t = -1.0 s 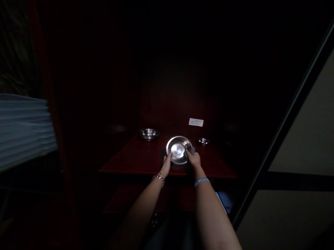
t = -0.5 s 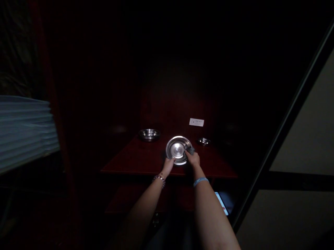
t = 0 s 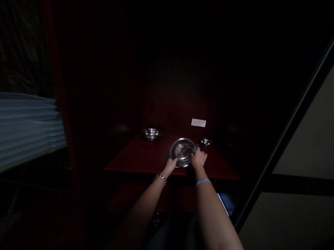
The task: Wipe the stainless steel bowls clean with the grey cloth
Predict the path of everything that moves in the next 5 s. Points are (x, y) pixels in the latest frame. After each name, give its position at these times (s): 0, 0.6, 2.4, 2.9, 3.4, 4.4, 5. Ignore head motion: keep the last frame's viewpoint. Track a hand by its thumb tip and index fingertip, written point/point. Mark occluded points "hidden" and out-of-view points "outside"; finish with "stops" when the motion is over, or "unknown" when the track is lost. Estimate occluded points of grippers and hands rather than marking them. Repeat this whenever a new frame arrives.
grey cloth: (194, 149) (192, 145) (169, 148) (161, 157) (185, 140) (184, 141) (190, 148)
right hand: (192, 154)/(196, 151) (192, 152)/(194, 142) (173, 156)/(165, 145) (165, 161)/(158, 154) (186, 146)/(184, 133) (185, 149)/(184, 137) (190, 151)/(191, 147)

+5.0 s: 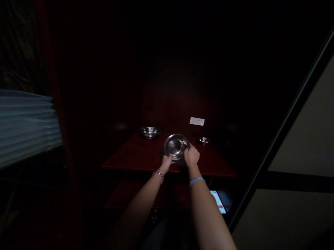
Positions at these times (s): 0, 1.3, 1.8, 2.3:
grey cloth: (187, 146) hidden (182, 152) (186, 150)
left hand: (175, 154)/(172, 150) (174, 152)/(173, 148) (170, 148)/(174, 148) (172, 150)/(174, 150)

